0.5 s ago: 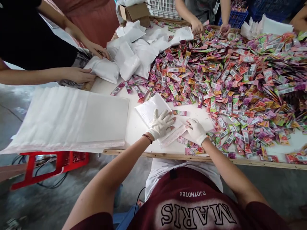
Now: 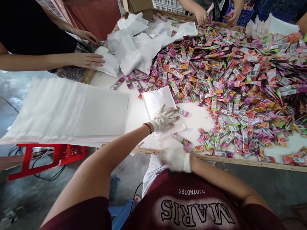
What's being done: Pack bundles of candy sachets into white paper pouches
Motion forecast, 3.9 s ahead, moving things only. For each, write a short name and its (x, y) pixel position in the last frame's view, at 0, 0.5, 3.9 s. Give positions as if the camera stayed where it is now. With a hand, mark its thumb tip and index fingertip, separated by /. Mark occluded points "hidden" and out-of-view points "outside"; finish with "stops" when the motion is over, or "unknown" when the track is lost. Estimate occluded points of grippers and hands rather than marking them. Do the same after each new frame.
white paper pouch: (162, 110) (161, 107) (227, 90)
left hand: (173, 125)/(179, 119) (171, 134)/(171, 127) (237, 127)/(229, 132)
right hand: (163, 163)/(161, 165) (179, 134)/(174, 128) (195, 112)/(193, 112)

